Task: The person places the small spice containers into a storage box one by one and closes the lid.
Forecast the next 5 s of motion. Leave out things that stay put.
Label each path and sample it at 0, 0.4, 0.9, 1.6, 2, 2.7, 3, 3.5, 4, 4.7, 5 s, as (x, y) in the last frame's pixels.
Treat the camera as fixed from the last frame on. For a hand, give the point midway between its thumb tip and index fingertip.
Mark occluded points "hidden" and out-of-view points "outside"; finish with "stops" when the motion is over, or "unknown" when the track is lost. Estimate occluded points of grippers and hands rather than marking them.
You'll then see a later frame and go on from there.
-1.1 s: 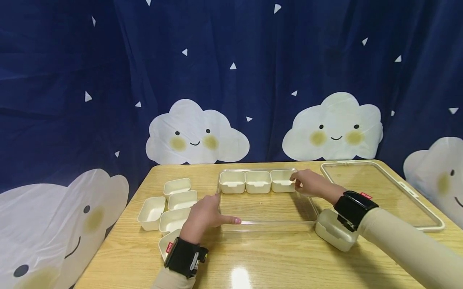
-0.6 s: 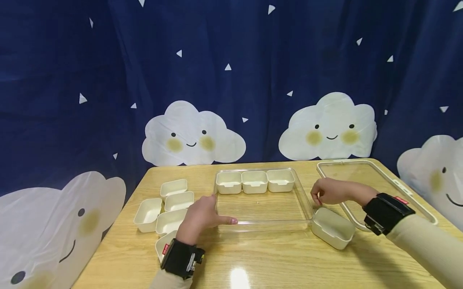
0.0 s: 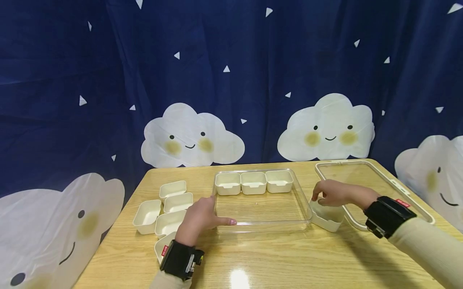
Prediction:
small cream spice container: (326, 216) (319, 204) (317, 200) (316, 195) (316, 195) (317, 194) (319, 191) (324, 180) (318, 176) (288, 176) (276, 178)
right hand: (317, 202) (312, 197) (319, 197) (324, 197) (325, 197) (326, 197) (329, 193) (333, 184) (328, 179) (298, 179) (285, 181)

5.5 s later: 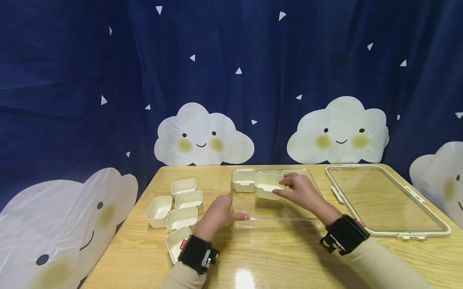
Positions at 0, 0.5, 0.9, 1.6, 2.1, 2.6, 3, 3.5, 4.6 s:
small cream spice container: (269, 185) (261, 190) (255, 196) (252, 200) (252, 199) (250, 196) (250, 195) stops
right hand: (278, 188) (270, 194) (266, 199) (263, 202) (265, 205) (266, 203) (264, 202) (264, 201) (308, 178)

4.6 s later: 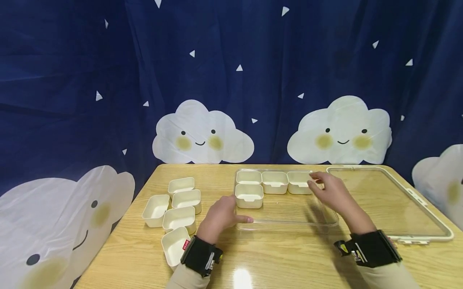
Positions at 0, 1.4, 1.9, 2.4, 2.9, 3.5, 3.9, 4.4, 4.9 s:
small cream spice container: (175, 246) (175, 246) (191, 256) (196, 253) (212, 247) (223, 238) (231, 216) (237, 201) (238, 201)
clear plastic storage box: (284, 201) (271, 200) stops
left hand: (247, 214) (169, 230) (190, 238) (199, 256) (205, 257) (213, 254) (221, 229) (228, 212) (229, 210)
right hand: (309, 180) (315, 196) (315, 197) stops

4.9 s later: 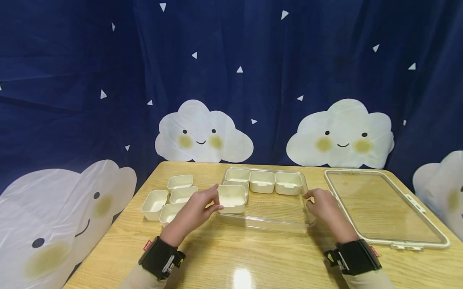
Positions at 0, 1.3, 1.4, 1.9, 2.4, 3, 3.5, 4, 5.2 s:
small cream spice container: (231, 198) (233, 209) stops
left hand: (222, 206) (225, 214) (225, 215) (223, 217) (231, 212) (236, 210) (227, 209) (187, 192) (151, 208)

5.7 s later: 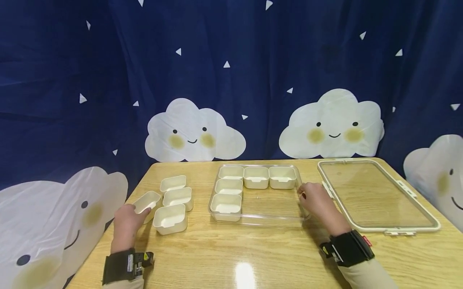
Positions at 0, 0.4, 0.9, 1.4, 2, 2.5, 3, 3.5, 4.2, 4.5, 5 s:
small cream spice container: (146, 206) (147, 204) (148, 203) (149, 203) (150, 202) (147, 195) (164, 170) (208, 158) (251, 168) (258, 173) (264, 181)
left hand: (144, 209) (145, 208) (147, 207) (147, 207) (147, 207) (146, 203) (162, 182) (202, 174) (243, 177) (251, 179) (256, 186)

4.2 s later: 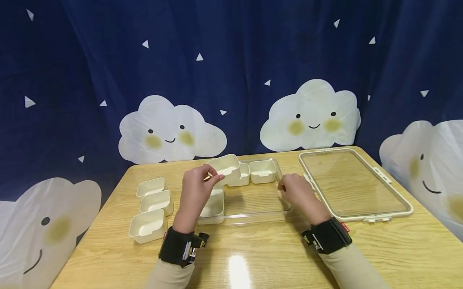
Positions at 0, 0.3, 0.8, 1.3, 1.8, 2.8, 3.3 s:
small cream spice container: (224, 170) (233, 174) (240, 182) (240, 189) stops
left hand: (222, 178) (230, 178) (236, 185) (236, 192) (234, 194) stops

